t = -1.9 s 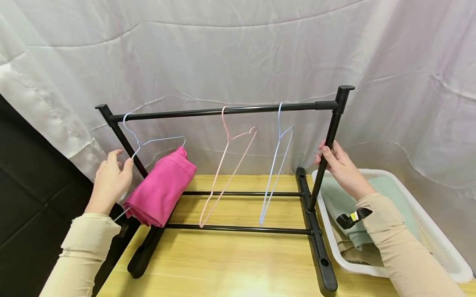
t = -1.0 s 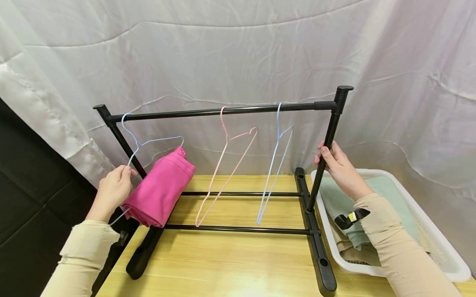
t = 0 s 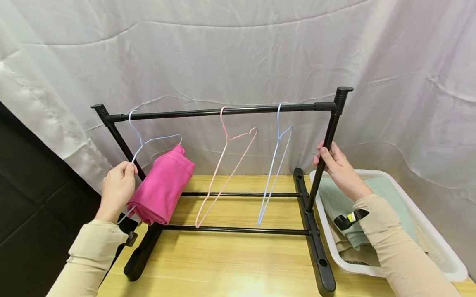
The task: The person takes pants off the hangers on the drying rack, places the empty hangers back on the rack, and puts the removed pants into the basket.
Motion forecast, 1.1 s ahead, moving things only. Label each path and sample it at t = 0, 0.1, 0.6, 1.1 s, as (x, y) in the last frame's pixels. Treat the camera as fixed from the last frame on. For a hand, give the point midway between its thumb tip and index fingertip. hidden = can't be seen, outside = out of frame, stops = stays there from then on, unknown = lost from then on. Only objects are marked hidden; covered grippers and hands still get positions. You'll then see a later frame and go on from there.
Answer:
light blue wire hanger: (143, 144) (145, 144) (154, 139) (160, 139)
folded pink pants: (162, 186) (164, 186) (174, 182) (179, 184)
left hand: (135, 167) (136, 166) (143, 163) (149, 164)

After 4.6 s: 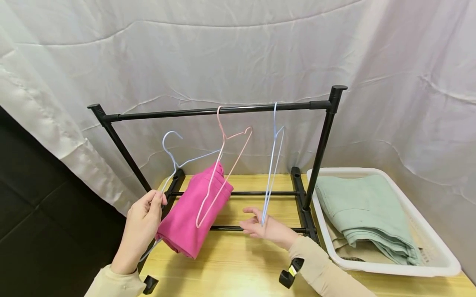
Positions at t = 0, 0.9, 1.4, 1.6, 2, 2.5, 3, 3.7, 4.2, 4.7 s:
light blue wire hanger: (177, 167) (184, 171) (185, 171) (186, 169) (189, 172) (192, 173) (194, 175) (195, 181) (189, 186) (183, 186)
folded pink pants: (196, 212) (202, 215) (206, 215) (210, 215) (212, 216) (213, 215) (216, 214) (221, 212) (221, 213) (225, 217)
left hand: (166, 197) (171, 204) (174, 203) (175, 201) (178, 202) (182, 202) (186, 205) (187, 209) (181, 213) (177, 212)
right hand: (243, 217) (214, 218) (217, 217) (219, 215) (224, 210) (225, 207) (227, 205) (232, 203) (234, 204) (239, 211)

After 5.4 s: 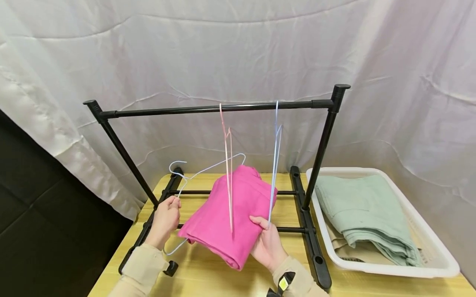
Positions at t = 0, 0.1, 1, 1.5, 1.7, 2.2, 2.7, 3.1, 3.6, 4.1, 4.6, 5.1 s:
light blue wire hanger: (188, 179) (191, 178) (197, 184) (192, 186) (190, 185) (182, 183) (183, 173) (184, 171) stops
folded pink pants: (231, 216) (232, 216) (235, 215) (232, 219) (232, 219) (236, 223) (246, 232) (258, 237) (273, 240) (292, 241) (308, 240) (327, 232)
left hand: (182, 203) (186, 202) (192, 207) (187, 208) (186, 208) (181, 205) (179, 198) stops
right hand: (246, 214) (245, 212) (246, 211) (248, 217) (247, 217) (248, 218) (256, 223) (270, 226) (286, 225) (300, 223) (311, 222) (329, 212)

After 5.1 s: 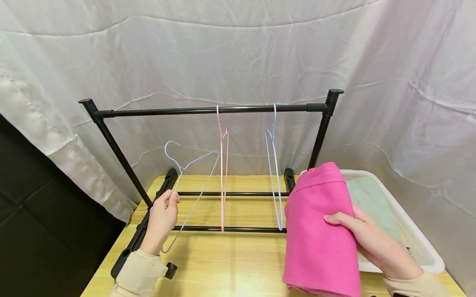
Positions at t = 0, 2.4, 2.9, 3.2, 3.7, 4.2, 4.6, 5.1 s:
folded pink pants: (321, 231) hidden hidden (351, 193) (357, 200) (359, 204) (359, 204) (355, 208)

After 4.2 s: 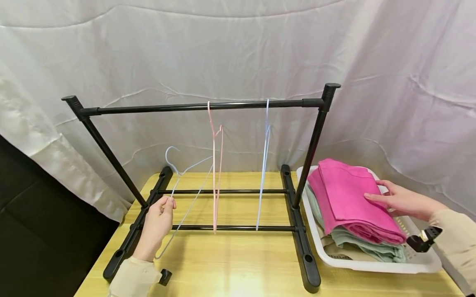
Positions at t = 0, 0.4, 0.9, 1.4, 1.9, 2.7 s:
light blue wire hanger: (181, 175) (178, 174) (177, 172) (175, 168) (170, 157) (157, 134)
left hand: (175, 203) (173, 202) (172, 200) (170, 196) (165, 188) (154, 165)
right hand: (373, 189) (359, 186) (345, 197) (341, 189) (322, 164) (312, 151)

